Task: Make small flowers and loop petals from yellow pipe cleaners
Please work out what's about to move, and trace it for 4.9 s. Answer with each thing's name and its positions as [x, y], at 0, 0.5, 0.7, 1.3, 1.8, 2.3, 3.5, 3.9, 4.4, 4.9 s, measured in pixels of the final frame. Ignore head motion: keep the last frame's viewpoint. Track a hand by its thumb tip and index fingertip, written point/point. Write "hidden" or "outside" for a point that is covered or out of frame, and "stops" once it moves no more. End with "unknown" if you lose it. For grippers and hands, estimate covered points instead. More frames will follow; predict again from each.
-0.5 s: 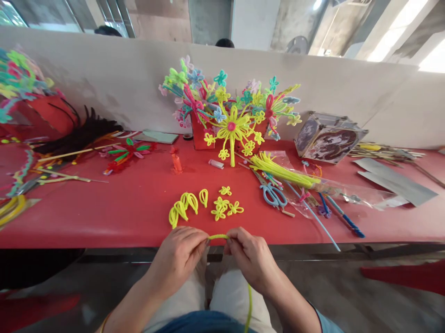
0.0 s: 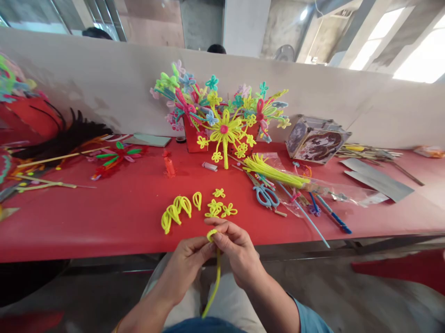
yellow pipe cleaner: [218, 257] [220, 256] [220, 257] [209, 233] [206, 238] [209, 233] [214, 241] [214, 238] stops
right hand: [214, 234]/[212, 238] [214, 233]/[210, 243] [213, 234]/[212, 242] [213, 242]/[214, 248] [213, 242]/[212, 249] [217, 238]/[212, 240] [229, 237]/[226, 238] [222, 236]/[223, 245] [221, 232]/[223, 240] [227, 235]/[218, 229]

